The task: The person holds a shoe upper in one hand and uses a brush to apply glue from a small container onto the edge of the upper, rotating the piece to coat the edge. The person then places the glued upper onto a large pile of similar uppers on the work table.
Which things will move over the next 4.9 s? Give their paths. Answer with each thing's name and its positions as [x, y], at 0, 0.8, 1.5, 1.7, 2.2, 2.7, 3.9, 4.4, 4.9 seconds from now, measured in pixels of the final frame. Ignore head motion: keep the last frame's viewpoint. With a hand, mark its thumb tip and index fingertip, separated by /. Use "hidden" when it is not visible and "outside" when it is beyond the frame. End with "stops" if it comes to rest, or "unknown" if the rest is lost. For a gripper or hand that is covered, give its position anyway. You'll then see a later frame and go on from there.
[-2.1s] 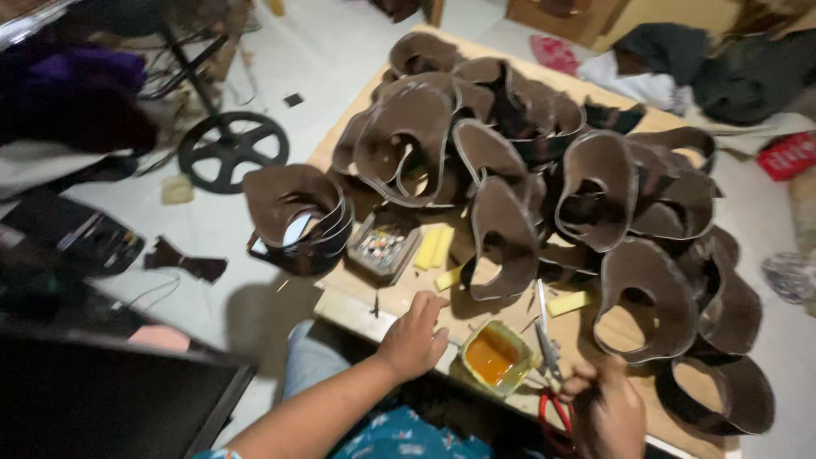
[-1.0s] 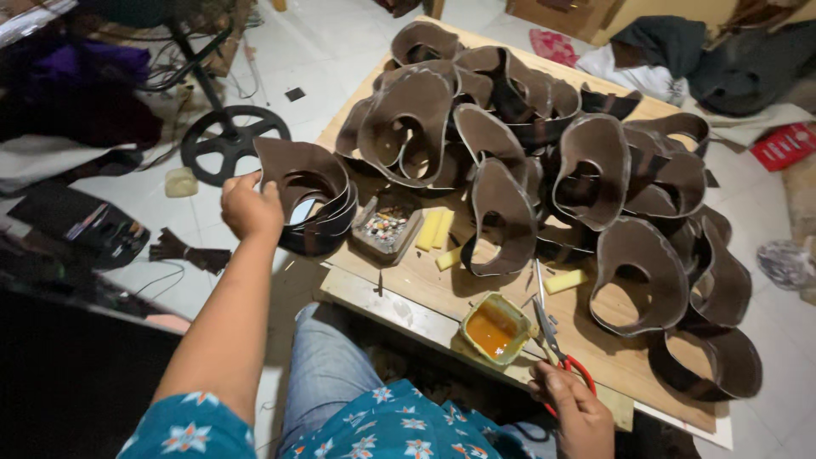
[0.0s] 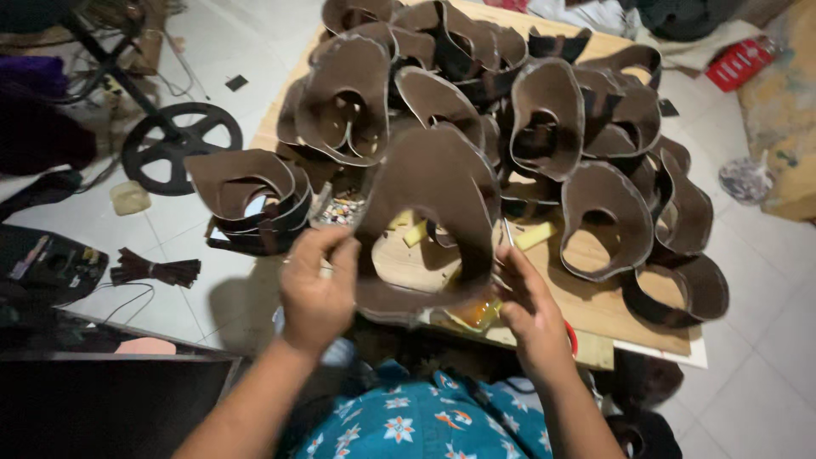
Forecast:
black shoe upper with brown lining: [427, 210] [401, 341] [403, 306] [405, 306] [391, 317] [389, 316] [419, 323] [410, 314] [419, 336]
glue brush with red-tipped handle: [517, 310] [517, 310] [539, 308] [551, 312] [505, 298] [523, 317] [530, 330] [532, 326] [525, 340]
left hand: [351, 246]/[345, 236] [390, 320]/[403, 299] [421, 321]/[417, 322] [427, 321]/[416, 323] [414, 305]/[419, 308] [411, 294]/[417, 303] [450, 310]/[456, 294] [426, 289]/[423, 284] [441, 304]/[442, 311]
right hand: [503, 301]/[508, 254] [535, 306]/[514, 318] [549, 292]/[520, 292] [566, 300]/[539, 297] [491, 302]/[499, 293] [506, 321]/[510, 315] [509, 332]/[510, 318] [512, 327]/[511, 323] [499, 337]/[501, 326]

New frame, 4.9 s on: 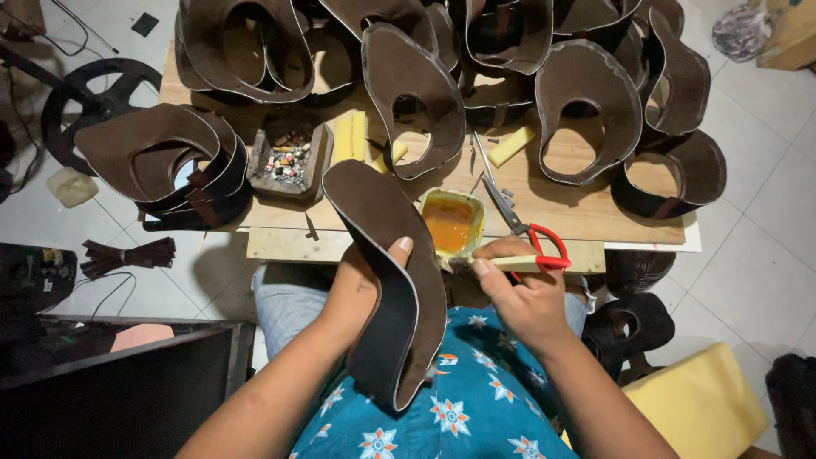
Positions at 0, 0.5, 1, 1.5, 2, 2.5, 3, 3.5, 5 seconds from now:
black shoe upper with brown lining: [393, 280] [385, 283] [378, 266] [388, 283] [348, 335] [329, 276] [377, 273] [387, 286] [379, 281]
glue brush with red-tipped handle: [507, 263] [522, 259] [498, 259] [479, 285] [486, 230] [509, 234] [493, 257] [501, 256] [481, 278]
left hand: [408, 243]/[412, 250] [421, 285]/[424, 270] [402, 253]/[407, 254] [402, 256]/[410, 241] [415, 306]/[408, 295] [390, 277]/[397, 255] [414, 275]/[421, 253] [415, 260]/[419, 242] [416, 262]/[422, 240]
right hand: [478, 266]/[478, 253] [497, 264]/[496, 250] [476, 266]/[477, 250] [457, 292]/[457, 278] [469, 237]/[480, 216] [492, 240]/[495, 230] [467, 267]/[470, 256] [471, 264]/[472, 251] [457, 283]/[459, 265]

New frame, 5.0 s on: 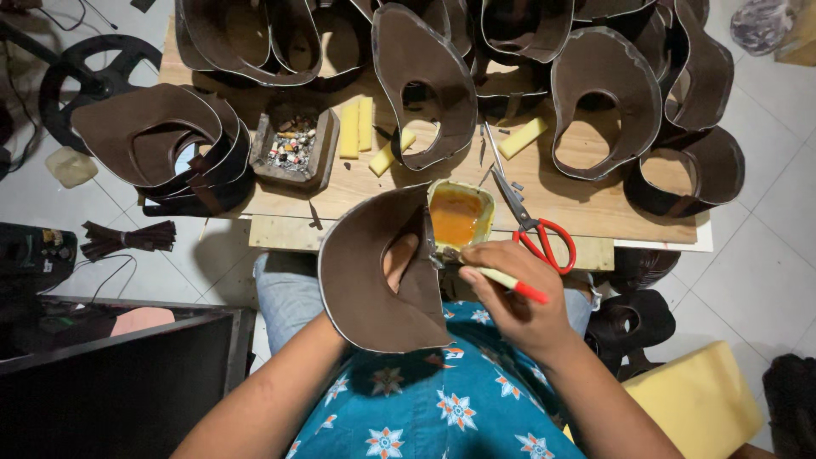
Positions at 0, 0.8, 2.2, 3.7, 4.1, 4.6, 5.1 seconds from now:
black shoe upper with brown lining: [385, 273] [403, 291] [385, 311] [383, 301] [388, 292] [397, 304] [413, 302]
glue brush with red-tipped handle: [491, 274] [478, 219] [488, 273] [491, 282] [477, 217] [529, 234] [500, 231]
left hand: [423, 254]/[430, 232] [385, 232]/[386, 201] [411, 226]/[413, 205] [408, 220]/[407, 201] [374, 226]/[366, 214] [403, 233]/[398, 222] [426, 252]/[425, 230]
right hand: [466, 278]/[469, 260] [465, 225]/[471, 208] [469, 284]/[467, 272] [468, 293]/[467, 281] [464, 222]/[479, 192] [506, 239]/[502, 232] [480, 240]/[482, 226]

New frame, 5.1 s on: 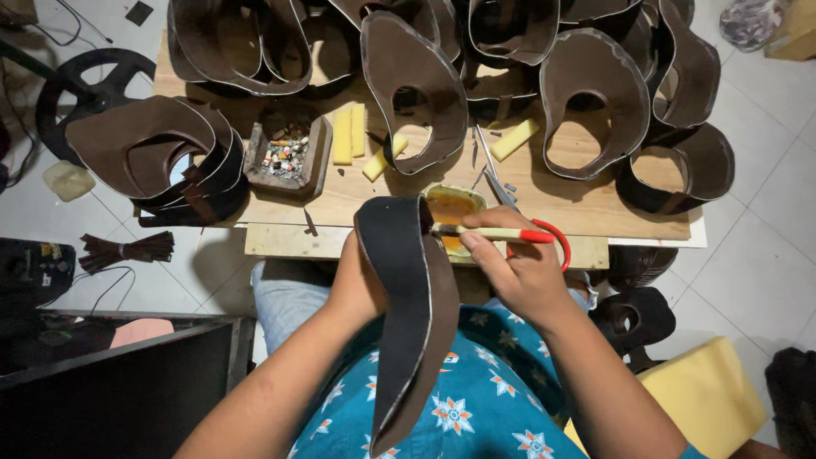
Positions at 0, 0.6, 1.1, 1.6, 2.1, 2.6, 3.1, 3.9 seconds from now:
black shoe upper with brown lining: [408, 306] [398, 312] [393, 284] [390, 282] [382, 267] [396, 268] [351, 275] [379, 270]
glue brush with red-tipped handle: [492, 233] [515, 257] [513, 254] [508, 262] [513, 251] [511, 256] [501, 232] [529, 251]
left hand: [420, 256]/[418, 234] [418, 300]/[406, 286] [421, 263]/[418, 241] [416, 255]/[410, 220] [406, 268]/[389, 271] [418, 267]/[402, 258] [384, 250]/[391, 246] [413, 258]/[427, 253]
right hand: [472, 243]/[474, 228] [488, 264]/[487, 249] [485, 256]/[485, 243] [483, 269]/[477, 258] [489, 256]/[485, 244] [488, 261]/[484, 244] [484, 237]/[485, 226] [505, 257]/[499, 244]

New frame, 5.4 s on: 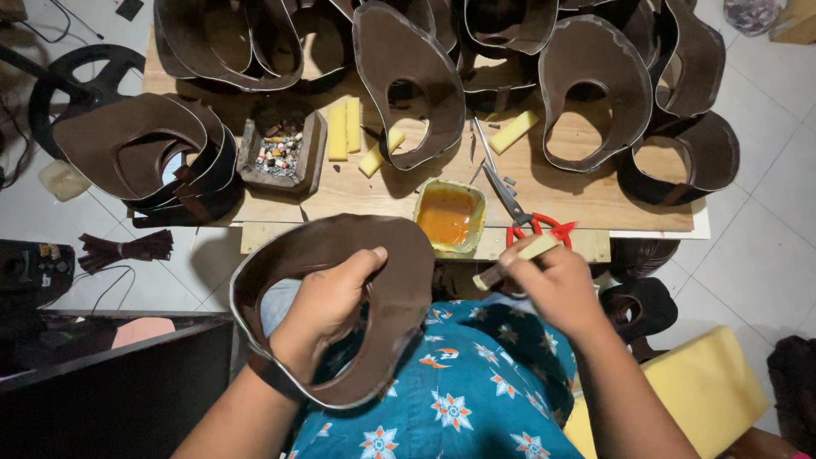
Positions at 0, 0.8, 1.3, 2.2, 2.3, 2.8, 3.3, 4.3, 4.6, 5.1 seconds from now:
black shoe upper with brown lining: [342, 306] [365, 335] [348, 333] [342, 326] [345, 329] [344, 288] [319, 286] [371, 303] [365, 293] [375, 296]
glue brush with red-tipped handle: [524, 254] [512, 251] [526, 248] [515, 253] [511, 252] [474, 211] [514, 235] [511, 225] [514, 231] [528, 240]
left hand: [380, 251]/[389, 261] [416, 284]/[424, 282] [410, 288]/[422, 308] [404, 291]/[412, 305] [407, 293]/[418, 297] [312, 246]/[316, 170] [355, 239]/[370, 233] [402, 257]/[422, 226] [392, 245]/[406, 221] [400, 275]/[406, 255]
right hand: [508, 257]/[507, 255] [487, 260]/[482, 244] [501, 257]/[497, 244] [488, 259]/[485, 246] [482, 257]/[477, 244] [458, 217]/[465, 205] [494, 239]/[499, 225] [484, 230]/[483, 218] [491, 236]/[485, 229] [503, 244]/[499, 239]

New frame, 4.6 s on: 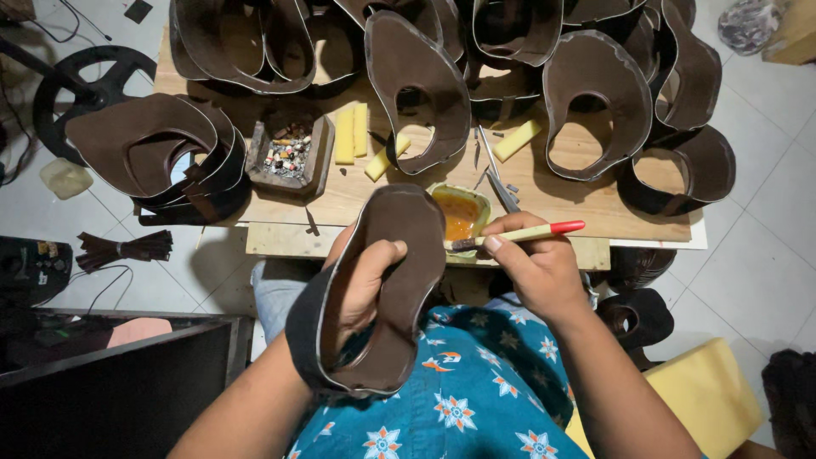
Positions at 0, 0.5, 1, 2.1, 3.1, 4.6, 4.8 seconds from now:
black shoe upper with brown lining: [370, 293] [379, 296] [384, 293] [383, 282] [382, 273] [391, 278] [383, 272]
glue brush with red-tipped handle: [516, 236] [530, 246] [519, 222] [500, 226] [499, 264] [503, 253] [502, 267]
left hand: [397, 246]/[411, 223] [404, 276]/[410, 257] [420, 273]/[429, 245] [411, 263]/[418, 224] [401, 237]/[402, 215] [416, 257]/[419, 231] [411, 255]/[416, 245]
right hand: [494, 240]/[488, 233] [505, 249]/[501, 243] [492, 223]/[488, 215] [474, 235]/[473, 219] [473, 271]/[470, 259] [478, 256]/[479, 247] [473, 269]/[474, 259]

